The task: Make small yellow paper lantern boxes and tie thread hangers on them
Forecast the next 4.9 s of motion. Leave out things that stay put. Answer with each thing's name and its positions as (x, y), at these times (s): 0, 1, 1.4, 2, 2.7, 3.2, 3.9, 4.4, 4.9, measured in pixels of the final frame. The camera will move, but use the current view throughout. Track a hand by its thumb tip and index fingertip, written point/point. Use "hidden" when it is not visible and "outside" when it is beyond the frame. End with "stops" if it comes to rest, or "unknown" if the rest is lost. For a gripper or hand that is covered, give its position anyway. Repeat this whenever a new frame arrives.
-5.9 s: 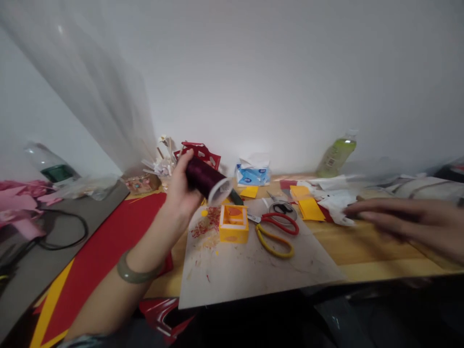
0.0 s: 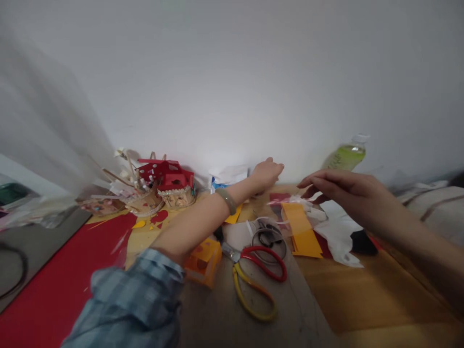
large red and yellow scissors: (252, 269) (248, 269) (258, 272) (267, 283) stops
small black scissors: (267, 234) (267, 234) (267, 234) (267, 234) (266, 238) (267, 242) (318, 283) (300, 182) (303, 181)
left hand: (274, 176)/(277, 175) (258, 177)/(261, 179) (238, 186)/(240, 187) (213, 220)/(209, 218) (220, 202)/(216, 209) (222, 195)/(220, 202) (221, 190)/(222, 195) (229, 180)/(230, 185) (230, 180)/(231, 186)
right hand: (308, 178)/(300, 189) (264, 287)/(251, 267) (281, 286)/(262, 267) (269, 220)/(256, 218) (278, 240)/(272, 235) (280, 241)/(273, 239) (325, 287)/(302, 276) (302, 188)/(301, 177) (303, 181)/(305, 177)

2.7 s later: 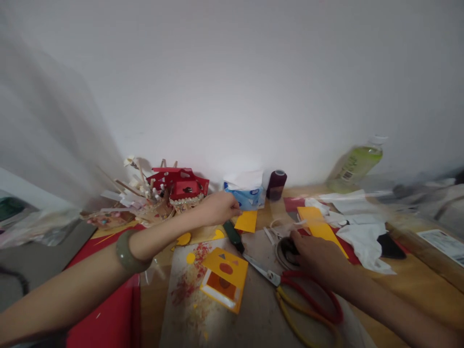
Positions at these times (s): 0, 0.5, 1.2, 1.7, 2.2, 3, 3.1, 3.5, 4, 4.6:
small black scissors: (289, 247) (292, 252) (364, 300) (326, 188) (319, 185) (290, 201) (288, 200) (285, 198) (282, 204) (273, 208)
left hand: (239, 212)/(234, 219) (242, 204)/(238, 211) (240, 199)/(240, 203) (249, 188)/(249, 193) (251, 188)/(250, 194) (273, 191)/(273, 198) (276, 191)/(275, 197) (277, 189)/(276, 195) (274, 176)/(271, 184) (294, 201)/(289, 210)
right hand: (303, 249)/(295, 243) (307, 252)/(297, 249) (370, 303)/(340, 290) (328, 195)/(324, 182) (319, 185)/(320, 181) (291, 202)/(292, 195) (289, 201)/(289, 195) (287, 201)/(286, 194) (284, 207)/(285, 199) (263, 209)/(261, 201)

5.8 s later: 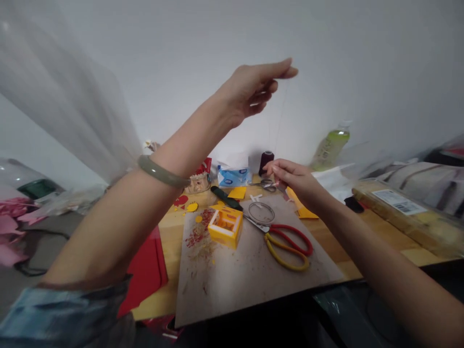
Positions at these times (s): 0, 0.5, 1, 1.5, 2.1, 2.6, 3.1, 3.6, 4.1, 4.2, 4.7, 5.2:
length of dark thread: (282, 118) (242, 105) hidden hidden (227, 181) (224, 180) (216, 179) hidden hidden hidden (222, 192) (219, 176)
left hand: (290, 62)/(291, 78) (232, 5)/(237, 12) (171, 78)/(169, 93) (232, 188)/(247, 177) (216, 169)/(220, 178) (209, 158)/(215, 164) (191, 144)/(197, 147) (222, 188)/(238, 174) (234, 193)/(236, 200) (230, 190)/(232, 196) (198, 176)/(198, 182) (181, 158)/(183, 162)
right hand: (268, 166)/(266, 174) (260, 195)/(247, 197) (270, 214)/(276, 226) (245, 191)/(250, 201) (236, 192)/(239, 202) (236, 196)/(238, 205) (241, 201)/(242, 211) (242, 201)/(243, 212) (242, 200)/(241, 211) (241, 200)/(241, 211) (244, 203)/(244, 212) (258, 189)/(264, 203)

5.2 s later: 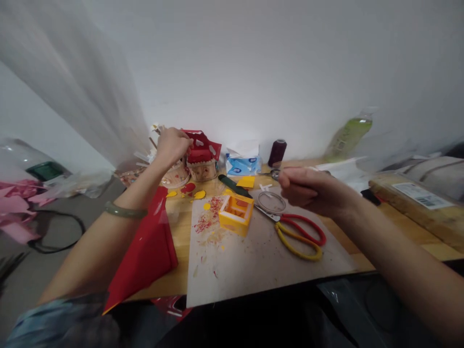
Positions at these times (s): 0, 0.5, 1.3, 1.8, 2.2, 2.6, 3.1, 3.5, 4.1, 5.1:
length of dark thread: (233, 160) (250, 170) (247, 172) (244, 173) (247, 174) (256, 173) (259, 171) (266, 174) (262, 173) (242, 162)
right hand: (281, 173)/(288, 187) (271, 168)/(273, 177) (262, 174)/(261, 184) (261, 174)/(259, 184) (260, 173)/(258, 184) (263, 169)/(264, 181) (274, 171)/(271, 181) (262, 173)/(264, 185) stops

